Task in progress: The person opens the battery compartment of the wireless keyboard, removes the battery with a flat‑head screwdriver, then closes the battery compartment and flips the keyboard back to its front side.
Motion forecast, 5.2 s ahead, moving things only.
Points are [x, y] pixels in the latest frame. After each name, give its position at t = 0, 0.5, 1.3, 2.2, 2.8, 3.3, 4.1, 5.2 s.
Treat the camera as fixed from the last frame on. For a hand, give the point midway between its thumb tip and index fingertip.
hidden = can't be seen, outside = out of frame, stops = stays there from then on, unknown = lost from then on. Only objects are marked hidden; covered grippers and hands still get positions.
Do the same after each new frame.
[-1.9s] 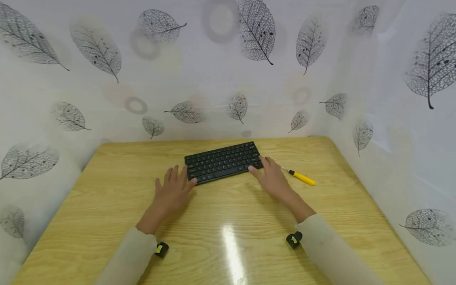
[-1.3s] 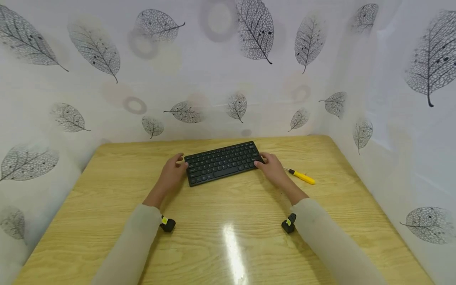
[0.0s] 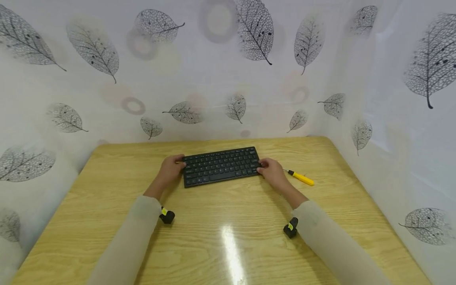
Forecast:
black wireless keyboard: [222, 167] [222, 172] [224, 181] [224, 186] [223, 185] [218, 176] [217, 166] [230, 164]
left hand: [183, 159] [184, 162] [185, 169] [184, 173] [183, 170] [180, 154] [188, 133] [220, 117]
right hand: [258, 165] [260, 173] [263, 185] [265, 189] [264, 191] [258, 193] [250, 192] [244, 173]

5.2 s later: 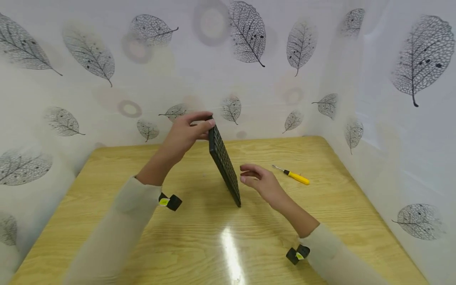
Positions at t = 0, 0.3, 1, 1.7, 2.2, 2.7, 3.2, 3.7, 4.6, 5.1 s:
black wireless keyboard: [224, 164] [231, 164] [238, 161] [246, 159] [254, 158] [264, 159] [254, 167] [236, 181] [220, 192] [218, 193]
left hand: [214, 118] [225, 116] [235, 116] [239, 158] [247, 166] [252, 168] [238, 174] [224, 183] [214, 192] [212, 192]
right hand: [240, 173] [238, 151] [238, 141] [256, 139] [270, 140] [290, 142] [288, 155] [274, 174] [259, 196] [258, 199]

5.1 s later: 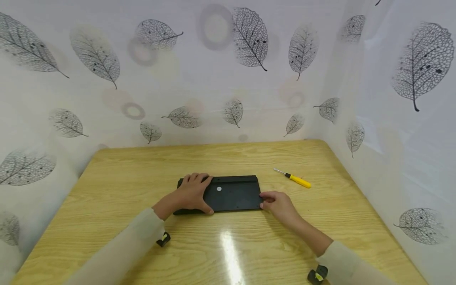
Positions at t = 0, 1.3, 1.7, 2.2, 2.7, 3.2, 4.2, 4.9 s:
black battery cover: [244, 180] [244, 180] [244, 178] [245, 179] [245, 178] [246, 178] [243, 173] [201, 165]
left hand: [213, 194] [237, 175] [244, 178] [245, 179] [245, 179] [245, 179] [242, 173] [201, 164]
right hand: [260, 201] [253, 177] stops

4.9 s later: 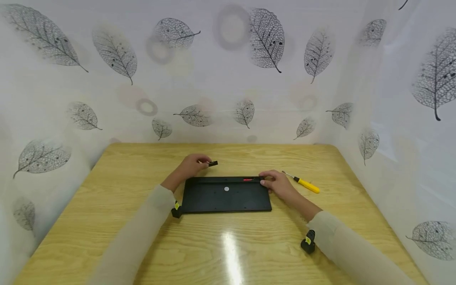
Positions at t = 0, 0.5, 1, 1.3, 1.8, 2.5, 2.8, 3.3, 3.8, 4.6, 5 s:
black battery cover: [211, 164] [197, 163] stops
left hand: [210, 163] [196, 163] [196, 161] [202, 163] [226, 174] [240, 179] stops
right hand: [260, 178] [260, 179] [260, 179] [260, 179] [261, 179] [260, 179] [260, 179] [269, 176] [295, 177] [315, 191] [316, 184]

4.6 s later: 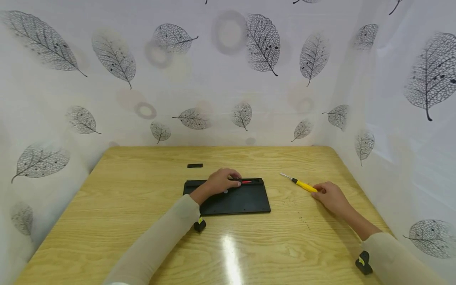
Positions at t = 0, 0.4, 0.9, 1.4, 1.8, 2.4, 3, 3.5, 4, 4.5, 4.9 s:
yellow-handled screwdriver: [301, 184] [301, 181] [301, 177] [301, 172] [292, 170] [278, 168] [269, 167] [265, 167] [257, 169] [258, 167] [252, 169]
right hand: [313, 192] [314, 185] [311, 176] [307, 166] [300, 160] [286, 157] [276, 156] [271, 157] [256, 161] [257, 156] [249, 162]

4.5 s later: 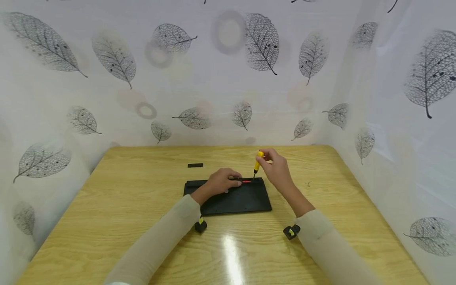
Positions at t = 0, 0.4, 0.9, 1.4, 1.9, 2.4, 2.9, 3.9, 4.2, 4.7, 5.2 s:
yellow-handled screwdriver: [257, 165] [251, 168] [262, 166] [270, 169] [273, 175] [274, 177] [275, 177] [277, 175] [275, 171] [274, 174] [276, 187]
right hand: [257, 155] [248, 161] [265, 155] [277, 160] [284, 168] [285, 174] [286, 174] [289, 169] [284, 164] [282, 168] [282, 187]

